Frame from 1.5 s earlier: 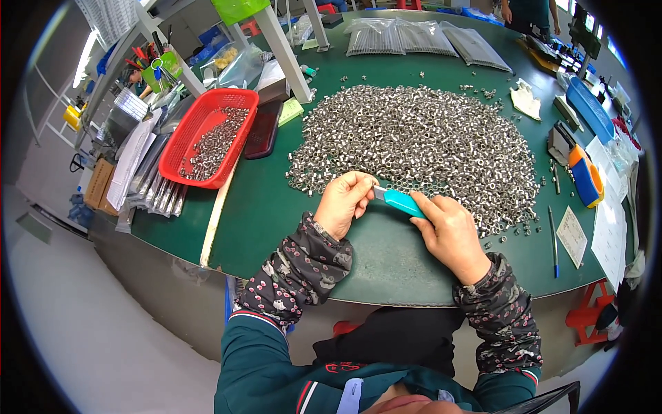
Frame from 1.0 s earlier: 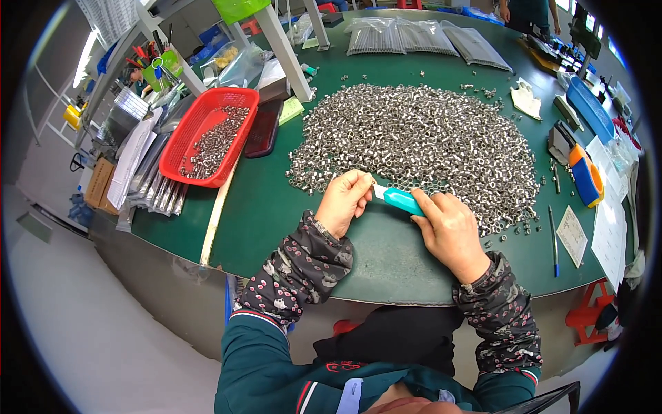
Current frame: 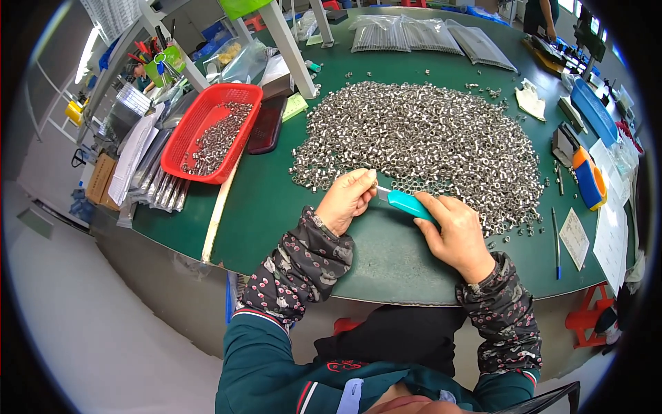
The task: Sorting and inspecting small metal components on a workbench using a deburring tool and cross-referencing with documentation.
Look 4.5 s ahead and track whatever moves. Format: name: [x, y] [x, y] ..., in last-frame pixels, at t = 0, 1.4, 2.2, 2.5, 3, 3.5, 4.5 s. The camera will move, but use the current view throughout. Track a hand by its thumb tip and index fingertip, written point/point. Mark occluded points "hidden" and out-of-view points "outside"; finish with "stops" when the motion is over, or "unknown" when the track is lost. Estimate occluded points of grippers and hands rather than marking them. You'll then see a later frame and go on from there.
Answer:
teal utility knife: [412, 205] [418, 202] [414, 199] [412, 200] [420, 191] [404, 229] hidden
small metal ring: [375, 185] [383, 205] [377, 179] [377, 183] [379, 175] [364, 165] [366, 174]
left hand: [371, 172]/[374, 189] [386, 199]/[372, 210] [373, 178]/[377, 173] [371, 181]/[376, 179] [369, 177]/[376, 179] [355, 164]/[363, 167] [359, 169]/[370, 170]
right hand: [423, 222]/[421, 196] [444, 207]/[427, 187] [426, 216]/[423, 188] [425, 218]/[422, 189] [434, 207]/[433, 178] [425, 233]/[419, 210] unknown

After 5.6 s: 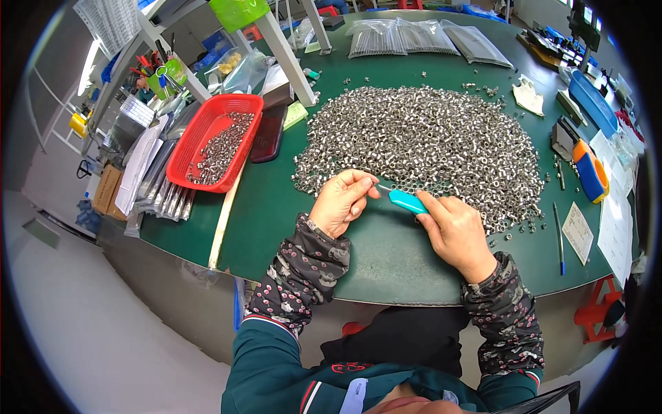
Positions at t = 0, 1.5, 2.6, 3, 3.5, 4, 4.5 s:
teal utility knife: [412, 203] [427, 182] [398, 211] stops
left hand: [366, 179]/[373, 182] [392, 202]/[391, 197] [351, 190]/[361, 187] [355, 193]/[360, 193] [356, 194]/[361, 196] stops
right hand: [424, 219]/[423, 195] [436, 201]/[441, 174] [411, 226]/[409, 204] stops

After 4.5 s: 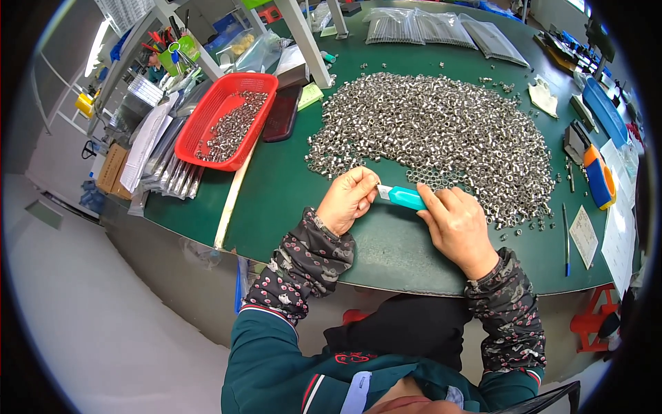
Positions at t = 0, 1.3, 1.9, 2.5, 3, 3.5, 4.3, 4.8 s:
small metal ring: [376, 185] [372, 199] [378, 207] [374, 179] [377, 185] [376, 186] [376, 185] [359, 165]
left hand: [374, 176]/[377, 184] [375, 186]/[367, 200] [380, 197]/[373, 211] [368, 179]/[370, 173] [373, 184]/[375, 179] [371, 185]/[375, 180] [370, 185]/[376, 184] [353, 166]/[358, 162]
right hand: [425, 215]/[423, 189] [426, 218]/[422, 191] [441, 209]/[422, 187] [427, 214]/[424, 189] [426, 214]/[420, 192] [425, 214]/[423, 189] [429, 210]/[425, 179] [441, 210]/[431, 192]

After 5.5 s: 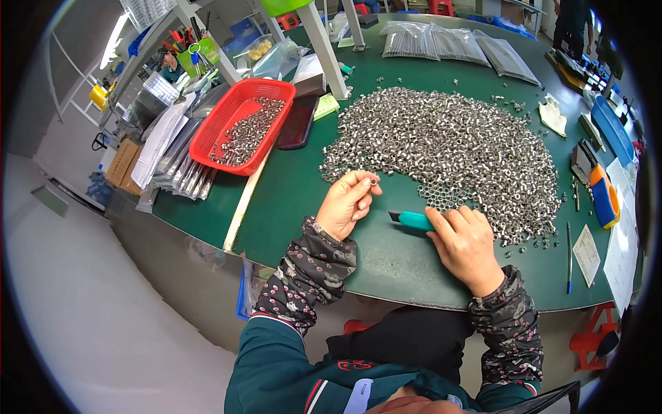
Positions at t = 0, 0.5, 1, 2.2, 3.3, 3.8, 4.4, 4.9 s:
teal utility knife: [421, 221] [421, 221] [422, 221] [435, 199] [447, 192] [447, 193] [447, 193] [437, 203]
small metal ring: [372, 182] [374, 182] [375, 183] [387, 194] hidden hidden hidden hidden
right hand: [436, 236]/[433, 212] [436, 236]/[434, 213] [437, 236]/[434, 213] [446, 220]/[450, 191] [456, 213]/[461, 185] [454, 212]/[461, 186] [455, 213]/[461, 187] [447, 221]/[450, 195]

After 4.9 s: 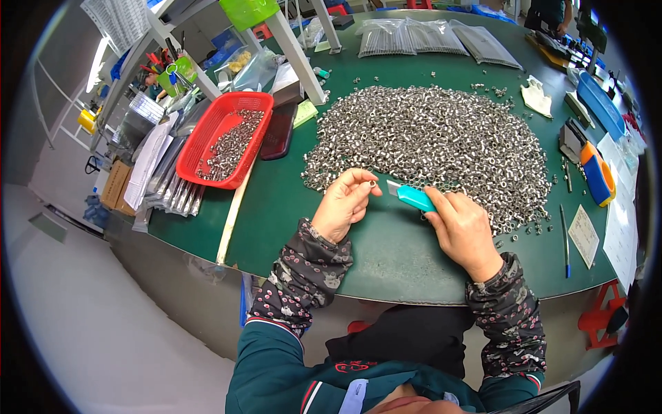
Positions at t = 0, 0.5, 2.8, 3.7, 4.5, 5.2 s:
teal utility knife: [419, 200] [412, 208] [411, 209] [409, 214] [412, 209] [411, 207]
small metal ring: [372, 184] [376, 189] [376, 198] [374, 210] [377, 214] [374, 193]
left hand: [368, 185]/[373, 180] [372, 188]/[377, 183] [373, 187]/[379, 197] [374, 193]/[371, 214] [379, 201]/[375, 220] [369, 190]/[372, 186]
right hand: [431, 216]/[432, 190] [425, 222]/[422, 199] stops

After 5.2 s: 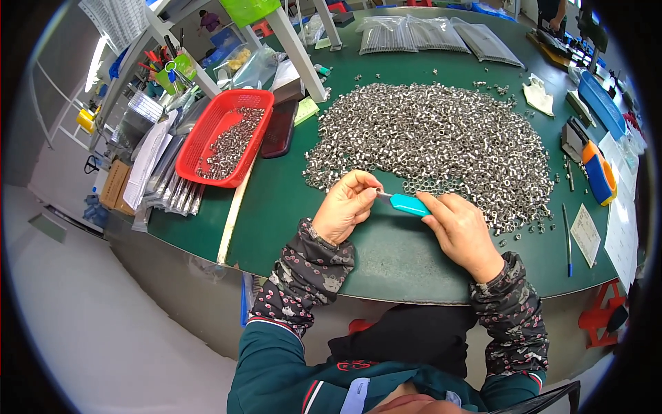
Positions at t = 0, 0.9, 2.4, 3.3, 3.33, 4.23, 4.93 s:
teal utility knife: [414, 206] [411, 224] [417, 203] [409, 223] [409, 222] [414, 207] [415, 206]
right hand: [428, 221]/[423, 195] [428, 229]/[420, 209] [429, 217]/[430, 190] [423, 235]/[418, 211] [423, 234]/[418, 210] [426, 221]/[429, 204] [426, 221]/[428, 198]

